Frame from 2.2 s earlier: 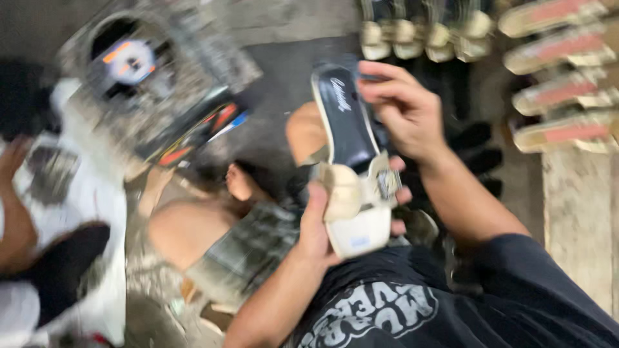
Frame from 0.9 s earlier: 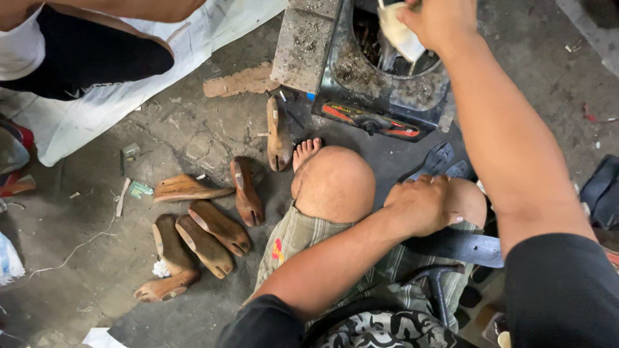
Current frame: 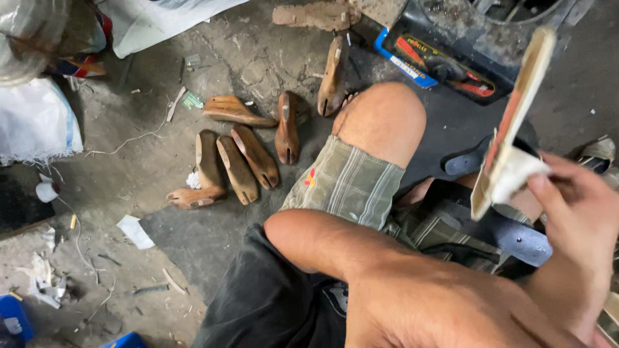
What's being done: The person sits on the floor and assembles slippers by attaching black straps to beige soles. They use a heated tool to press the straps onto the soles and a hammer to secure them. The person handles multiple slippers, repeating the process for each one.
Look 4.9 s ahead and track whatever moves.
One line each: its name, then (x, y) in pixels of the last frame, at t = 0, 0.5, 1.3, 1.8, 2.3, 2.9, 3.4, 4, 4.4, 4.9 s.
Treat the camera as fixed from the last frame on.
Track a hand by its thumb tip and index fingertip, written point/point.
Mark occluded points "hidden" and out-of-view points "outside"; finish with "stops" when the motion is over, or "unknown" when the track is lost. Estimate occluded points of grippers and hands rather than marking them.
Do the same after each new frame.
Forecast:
beige slipper with buckle strap: (513, 126) (512, 221) (454, 264) (446, 255) (451, 258) (449, 259) (445, 246) (447, 244) (443, 242) (435, 236)
black heeled outsole: (488, 222) (488, 222) (522, 260) (519, 255) (570, 270) (588, 334) (489, 278) (498, 275) stops
left hand: outside outside (476, 227)/(491, 189) (468, 219)/(482, 190) (471, 234)/(483, 201) (472, 227)/(485, 204) (440, 216)/(480, 202) (445, 218)/(484, 204) (466, 243)/(477, 207) (467, 237)/(475, 212)
right hand: (535, 182)/(542, 172) (530, 283)/(521, 273) (503, 268)/(524, 248) (500, 258)/(528, 234) (570, 279)/(568, 275) (573, 313)/(590, 297) (463, 259)/(470, 238) (454, 256)/(463, 233) (446, 256)/(464, 230) (446, 257)/(462, 231)

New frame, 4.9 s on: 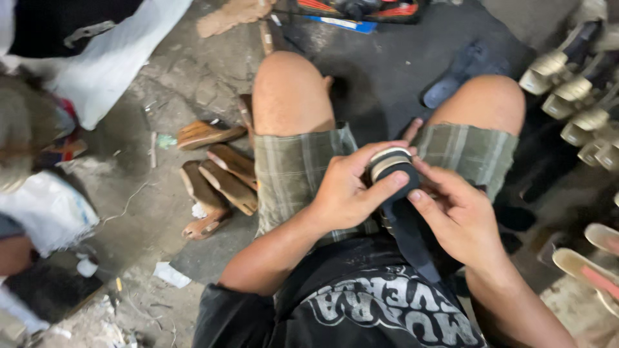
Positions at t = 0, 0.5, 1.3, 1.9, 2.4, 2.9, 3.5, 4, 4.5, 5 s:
beige slipper with buckle strap: (387, 184) (409, 153) (419, 158) (433, 178) (441, 178) (435, 172) (434, 174) (420, 130) (427, 144) (429, 134)
black heeled outsole: (408, 215) (420, 180) (428, 184) (437, 199) (435, 200) (437, 192) (432, 201) hidden hidden hidden
left hand: (403, 175)/(404, 143) (355, 153)/(349, 119) (420, 197)/(403, 193) (419, 186)/(427, 146) (426, 192)/(433, 163) (426, 173)/(428, 148) (439, 181)/(432, 147) (407, 187)/(404, 121) (413, 142)/(417, 118) (424, 143)/(427, 131)
right hand: (416, 196)/(421, 162) (455, 206)/(463, 191) (464, 150)/(464, 137) (473, 186)/(468, 174) (456, 195)/(466, 180) (470, 174)/(480, 167) (489, 149)/(466, 150) (433, 156)/(419, 146) (466, 149)/(466, 143) (470, 145)/(472, 132)

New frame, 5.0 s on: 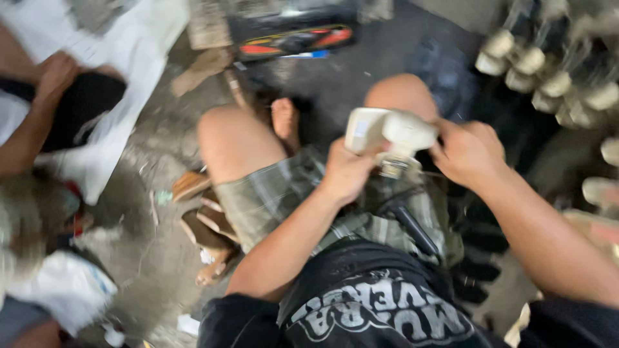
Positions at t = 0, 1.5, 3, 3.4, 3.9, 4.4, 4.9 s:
beige slipper with buckle strap: (389, 137) outside (336, 215) (333, 213) (336, 213) (340, 207) (340, 209)
black heeled outsole: hidden hidden (353, 230) (348, 217) (350, 219) (355, 213) (352, 211)
black-handled hammer: (412, 224) (412, 224) (458, 201) (399, 219) (401, 216) (408, 204) (412, 192)
left hand: (384, 147)/(385, 135) (288, 61)/(277, 47) (327, 224)/(318, 149) (336, 220)/(328, 154) (336, 212)/(331, 152) (341, 205)/(338, 150) (336, 219)/(335, 145)
right hand: (430, 138)/(431, 124) outside (415, 207)/(419, 184) (368, 229)/(362, 220) (367, 222)/(361, 211) (366, 213)/(362, 203) (372, 200)/(367, 189)

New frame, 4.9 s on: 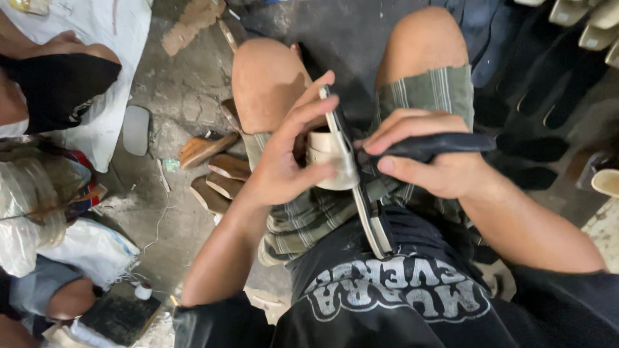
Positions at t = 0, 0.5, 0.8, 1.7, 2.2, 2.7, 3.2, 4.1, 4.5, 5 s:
beige slipper with buckle strap: (346, 172) (348, 162) (357, 171) (370, 178) (363, 172) (365, 185) (359, 179) (366, 189) (360, 157) (342, 159)
black heeled outsole: (360, 174) (364, 165) (372, 169) (392, 167) (374, 171) (377, 189) hidden hidden (368, 149) (349, 157)
black-handled hammer: (430, 146) (433, 168) (450, 177) (531, 204) (457, 202) (440, 214) (435, 213) (425, 192) (428, 210) (429, 210)
left hand: (343, 184)/(337, 97) (354, 182)/(341, 103) (362, 184)/(357, 124) (373, 185)/(380, 113) (369, 210)/(377, 134) (372, 222)/(383, 171) (369, 225)/(384, 192) (382, 215)/(375, 150) (353, 171)/(307, 119) (364, 213)/(345, 136)
right hand: (383, 160)/(376, 147) (384, 180)/(381, 166) (394, 185)/(388, 173) (427, 192)/(426, 175) (403, 205)/(399, 191) (401, 222)/(397, 213) (398, 226)/(391, 216) (391, 218)/(386, 181) (380, 200)/(392, 171) (395, 218)/(390, 208)

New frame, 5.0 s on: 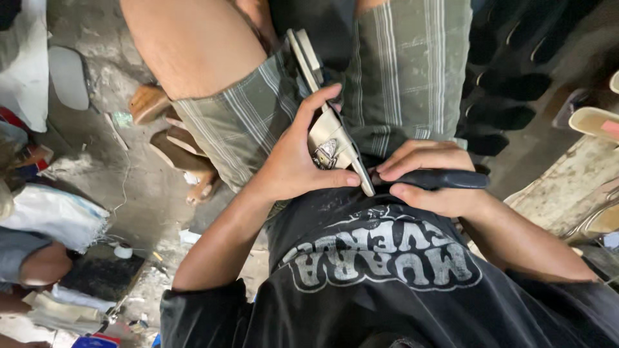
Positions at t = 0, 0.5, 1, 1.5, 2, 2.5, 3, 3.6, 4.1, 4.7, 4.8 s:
beige slipper with buckle strap: (331, 121) (336, 120) (344, 121) (349, 124) (336, 132) (351, 144) (374, 145) (369, 156) (382, 174) (398, 149) (396, 123)
black heeled outsole: (339, 118) (347, 120) (354, 122) (360, 124) (350, 132) (362, 147) (387, 145) (382, 154) (396, 167) (423, 147) (422, 124)
black-handled hammer: (432, 180) (439, 186) (441, 182) (450, 176) (449, 178) (449, 183) (479, 162) (467, 160) (518, 142) (596, 145) (558, 165)
left hand: (357, 184)/(334, 91) (363, 195)/(347, 103) (367, 199)/(362, 118) (368, 203)/(369, 131) (340, 178)/(298, 58) (351, 186)/(338, 94) (370, 188)/(367, 76) (361, 157)/(348, 71) (369, 129)/(369, 98) (392, 129)/(399, 47) (392, 141)/(399, 44)
right hand: (392, 188)/(387, 177) (392, 199)/(388, 187) (395, 198)/(389, 187) (397, 194)/(392, 184) (402, 195)/(394, 181) (395, 193)/(392, 181) (415, 195)/(404, 182) (400, 168)/(399, 153) (419, 161)/(420, 139) (465, 161)/(468, 137) (456, 167)/(459, 143)

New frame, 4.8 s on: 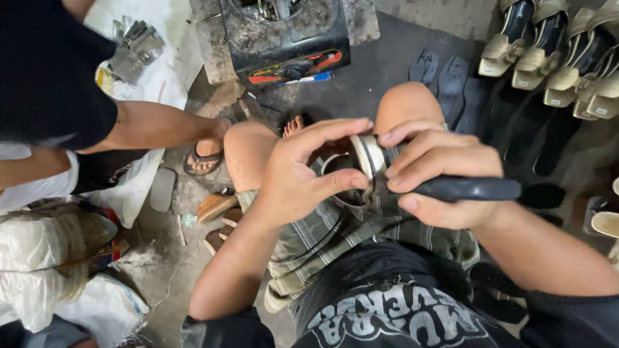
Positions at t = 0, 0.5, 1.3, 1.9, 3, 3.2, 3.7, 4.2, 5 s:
beige slipper with buckle strap: (366, 174) (363, 205) (357, 201) (352, 206) (396, 188) (390, 185) (397, 183) (379, 190) (515, 90)
black heeled outsole: (382, 174) (376, 208) (365, 205) (359, 203) (398, 176) (391, 177) (394, 174) (384, 178) (534, 85)
black-handled hammer: (455, 189) (436, 217) (444, 248) (439, 264) (414, 235) stops
left hand: (364, 185)/(361, 131) (362, 221)/(363, 187) (372, 254)/(372, 229) (379, 273)/(364, 255) (424, 214)/(413, 178) (400, 193)/(393, 174) (400, 193)/(394, 178) (417, 192)/(415, 179) (449, 180)/(450, 161)
right hand: (406, 199)/(404, 184) (390, 226)/(388, 217) (401, 260)/(396, 250) (398, 275)/(391, 263) (454, 203)/(444, 186) (463, 189)/(453, 179) (457, 184)/(455, 181) (424, 193)/(427, 183) (495, 136)/(521, 127)

